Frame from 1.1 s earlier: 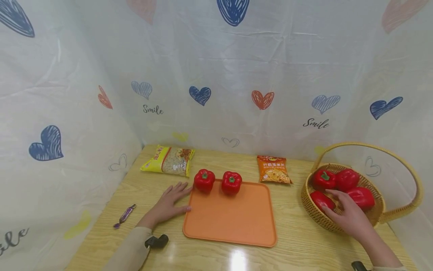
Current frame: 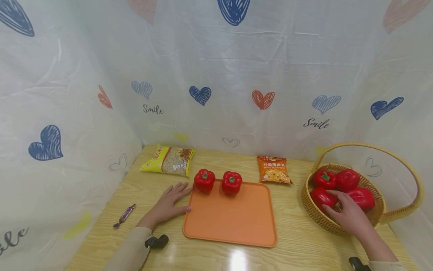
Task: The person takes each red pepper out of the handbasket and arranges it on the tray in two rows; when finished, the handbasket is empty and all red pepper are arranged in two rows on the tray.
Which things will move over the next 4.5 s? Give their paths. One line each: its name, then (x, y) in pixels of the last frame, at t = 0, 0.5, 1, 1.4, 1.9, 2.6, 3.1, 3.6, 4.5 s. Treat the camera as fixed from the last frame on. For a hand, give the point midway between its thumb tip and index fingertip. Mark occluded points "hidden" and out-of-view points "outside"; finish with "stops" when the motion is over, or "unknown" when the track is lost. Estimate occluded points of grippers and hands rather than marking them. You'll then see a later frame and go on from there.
red bell pepper: (323, 198) (324, 198) (325, 198) (328, 197) (329, 194) (329, 193) (326, 191) (320, 189) (300, 188)
right hand: (324, 202) (324, 202) (326, 202) (329, 200) (330, 197) (330, 194) (326, 191) (320, 188) (299, 187)

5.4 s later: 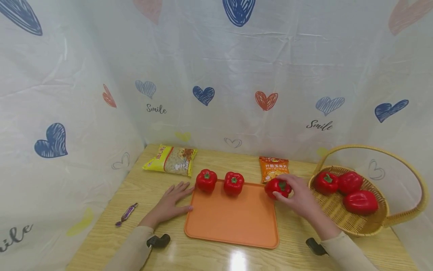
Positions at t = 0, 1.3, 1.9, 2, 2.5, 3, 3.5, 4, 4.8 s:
red bell pepper: (277, 189) (261, 190) (258, 189) stops
right hand: (275, 188) (255, 190) (251, 189) (251, 189) (251, 188) (254, 187) (259, 189) (269, 191) (296, 189)

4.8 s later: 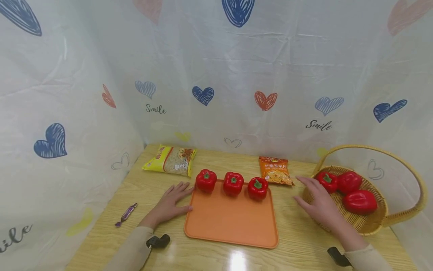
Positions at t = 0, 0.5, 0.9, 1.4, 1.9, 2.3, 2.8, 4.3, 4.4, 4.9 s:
right hand: (295, 189) (309, 188) (318, 183) (324, 177) (325, 176) (322, 181) (323, 183) (324, 188) stops

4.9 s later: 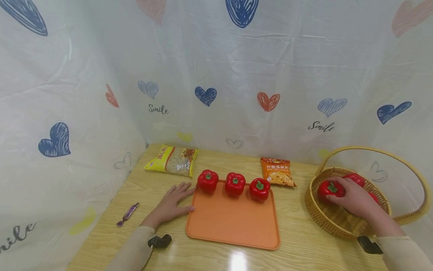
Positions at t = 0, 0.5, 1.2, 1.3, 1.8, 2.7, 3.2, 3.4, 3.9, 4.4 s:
red bell pepper: (331, 191) (331, 192) (330, 194) (329, 194) (324, 197) (301, 202) (284, 204) (277, 205) (262, 205) (246, 205)
right hand: (327, 191) (328, 193) (325, 196) (325, 196) (319, 198) (296, 203) (279, 205) (272, 206) (257, 206) (241, 207)

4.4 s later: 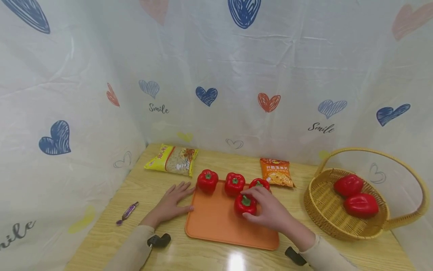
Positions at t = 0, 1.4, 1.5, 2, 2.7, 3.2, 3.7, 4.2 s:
red bell pepper: (246, 205) (215, 204) (214, 204) (211, 205) (206, 203) stops
right hand: (241, 207) (208, 206) (207, 206) (206, 207) stops

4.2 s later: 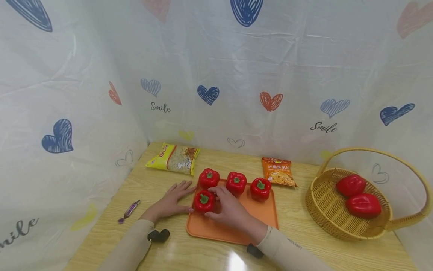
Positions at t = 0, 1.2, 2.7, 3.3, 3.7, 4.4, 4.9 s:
right hand: (204, 205) (233, 204) (294, 199) (322, 196) (338, 195) (359, 194) (361, 194)

